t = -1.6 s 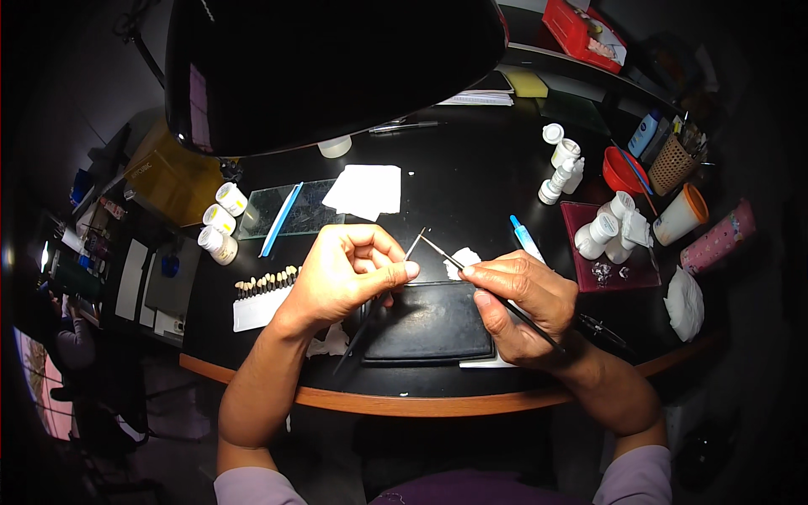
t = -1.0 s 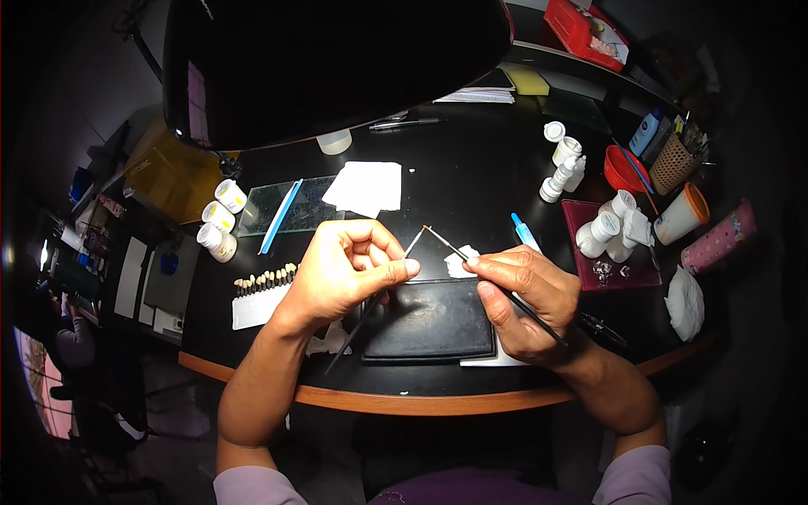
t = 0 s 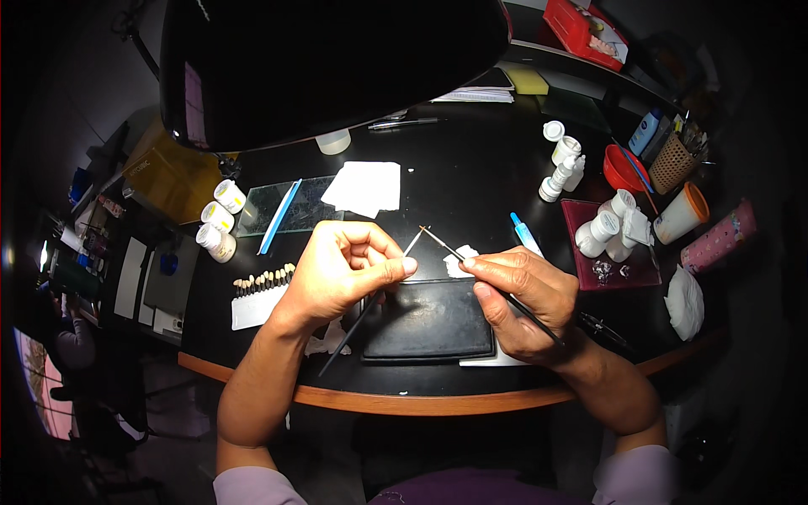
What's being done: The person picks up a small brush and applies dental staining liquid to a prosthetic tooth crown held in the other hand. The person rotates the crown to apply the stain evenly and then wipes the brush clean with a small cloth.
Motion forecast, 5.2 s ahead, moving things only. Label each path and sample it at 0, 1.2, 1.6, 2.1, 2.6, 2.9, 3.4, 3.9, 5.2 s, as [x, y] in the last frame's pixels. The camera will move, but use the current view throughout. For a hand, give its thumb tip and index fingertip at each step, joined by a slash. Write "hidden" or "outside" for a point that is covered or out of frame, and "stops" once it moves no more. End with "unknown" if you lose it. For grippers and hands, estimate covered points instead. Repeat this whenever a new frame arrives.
left hand: [414, 264]/[401, 264] [407, 254]/[407, 258] [409, 255]/[409, 259] [409, 257]/[406, 262] [409, 255]/[406, 262] stops

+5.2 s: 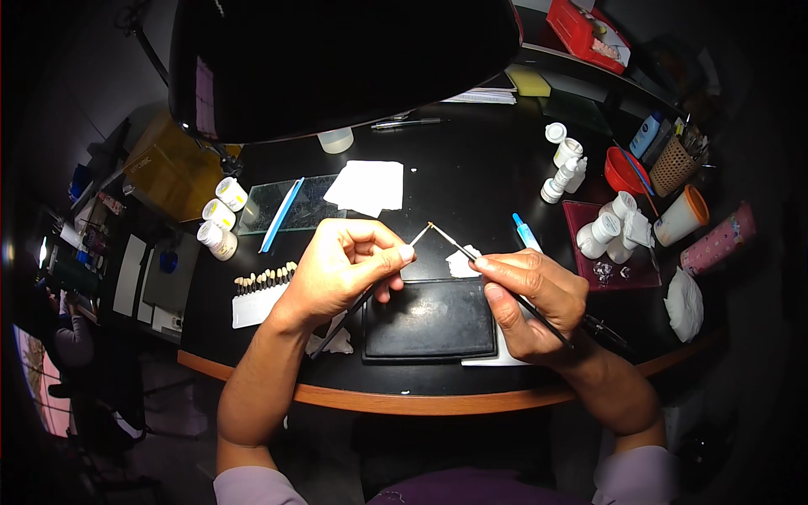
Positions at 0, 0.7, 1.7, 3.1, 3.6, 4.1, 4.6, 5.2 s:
left hand: [410, 249]/[409, 256] [409, 248]/[408, 255] [408, 250]/[407, 256] [411, 249]/[410, 257] [414, 255]/[405, 260] [414, 259]/[400, 263] [414, 261]/[400, 263] [417, 266]/[397, 263]

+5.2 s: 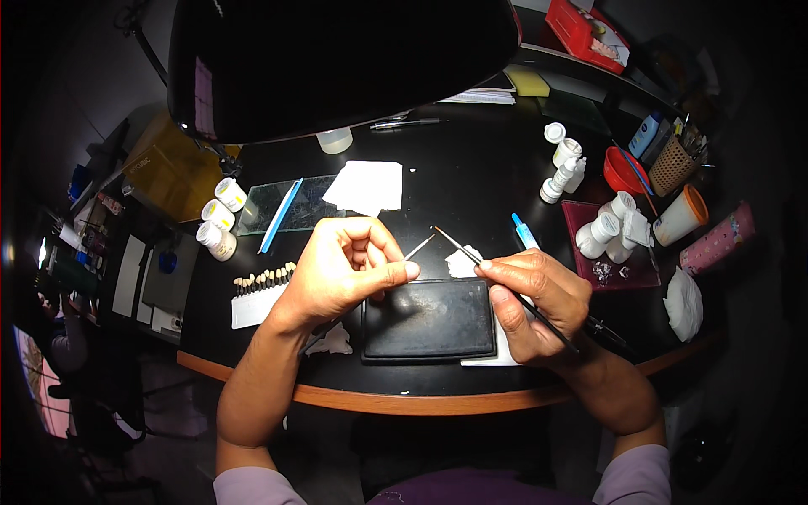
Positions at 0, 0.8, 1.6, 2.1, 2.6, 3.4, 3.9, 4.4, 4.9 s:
right hand: [499, 284]/[488, 266] [494, 289]/[481, 274] [497, 288]/[486, 271] [495, 290]/[481, 272] [495, 292]/[481, 275] [495, 294]/[477, 280] [494, 295]/[476, 280] [498, 295]/[480, 281] [498, 290]/[487, 273]

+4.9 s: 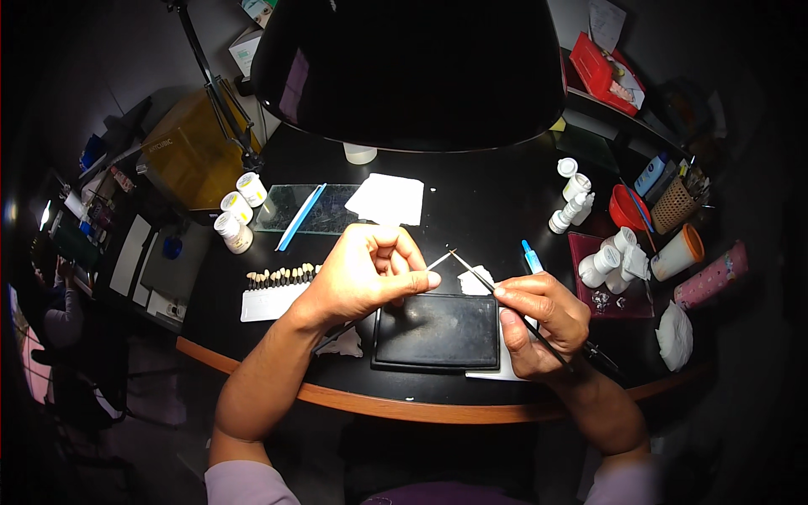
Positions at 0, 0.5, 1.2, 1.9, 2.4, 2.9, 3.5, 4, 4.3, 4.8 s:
thin black-handled brush: [381, 306] [380, 306] [380, 306] [381, 306] [381, 305] [390, 295] [402, 326] [408, 334] [422, 315] [413, 316]
fine-tipped black staining brush: [511, 309] [511, 310] [512, 312] [513, 314] [513, 313] [518, 297] [449, 354] [430, 335] [429, 319] [420, 325]
small white stain bottle: [573, 207] [573, 207] [573, 207] [573, 207] [573, 207] [573, 207] [573, 207] [573, 207] [571, 200] [476, 230]
left hand: [435, 278]/[419, 274] [437, 275]/[419, 274] [437, 276]/[419, 273] [436, 279]/[421, 272] [436, 279]/[420, 271] [434, 260]/[422, 264] [433, 286]/[408, 294] [440, 288]/[411, 289] [444, 284]/[418, 283] [447, 254]/[429, 222]
right hand: [508, 307]/[500, 290] [507, 311]/[501, 293] [507, 311]/[501, 293] [510, 314]/[503, 293] [509, 313]/[501, 294] [508, 300]/[506, 287] [458, 337]/[455, 325] [528, 265]/[520, 243] [571, 199]/[573, 172] [468, 224]/[475, 182]

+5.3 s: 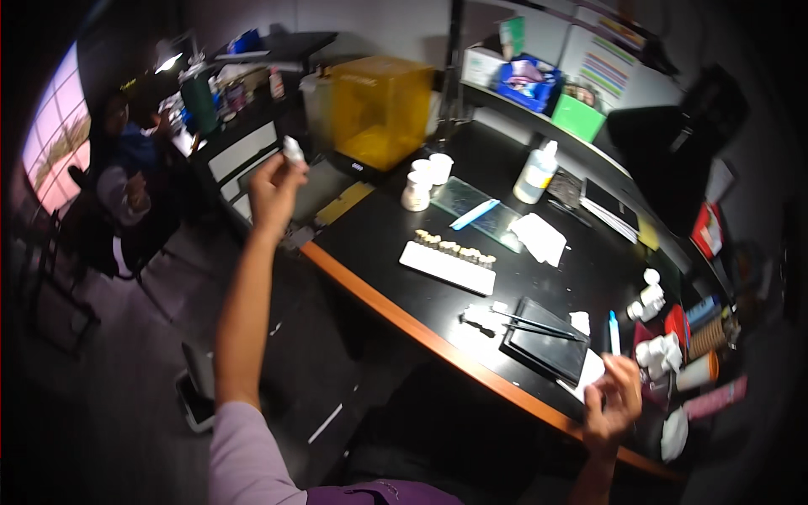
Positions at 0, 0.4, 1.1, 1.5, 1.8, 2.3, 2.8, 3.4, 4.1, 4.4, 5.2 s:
small white stain bottle: [292, 151] [161, 192] hidden hidden hidden hidden hidden hidden hidden hidden hidden
left hand: [299, 161]/[298, 158] [166, 187]/[159, 198] [160, 190]/[158, 194] [403, 290]/[418, 242] [568, 295]/[599, 228] [541, 181]/[544, 149] [453, 115]/[445, 109] [575, 284]/[575, 281] [569, 259]/[563, 254] [543, 328]/[536, 304] [537, 323]/[537, 314]
right hand: [588, 381]/[604, 353] [612, 398]/[619, 396] [606, 397]/[610, 391] [586, 382]/[591, 375] [603, 311]/[605, 306] [594, 318]/[600, 307] [583, 324]/[587, 314] [571, 336]/[571, 327] [577, 326]/[581, 315] [575, 328]/[578, 320] [593, 327]/[596, 317]

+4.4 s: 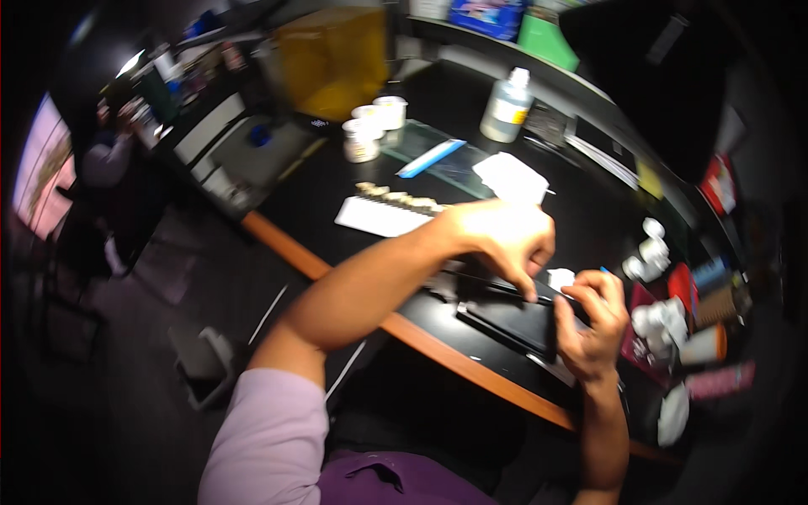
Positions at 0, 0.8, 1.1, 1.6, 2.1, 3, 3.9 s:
thin black-handled brush: [502, 285] [518, 281] [524, 279] [563, 285] [575, 284] [575, 283] [582, 296]
fine-tipped black staining brush: [505, 293] [523, 286] [530, 283] [570, 287] [582, 288] [577, 292] [591, 295]
left hand: [525, 294]/[518, 264] [518, 288]/[519, 276] [534, 283]/[530, 270] [572, 283]/[568, 276] [581, 287]/[578, 279] [579, 278]/[583, 270] [593, 282]/[590, 272]
right hand: [564, 296]/[567, 287] [585, 298]/[588, 287] [608, 297]/[611, 291] [578, 286]/[570, 281] [588, 283]/[582, 277] [581, 289]/[582, 273] [607, 296]/[602, 272]

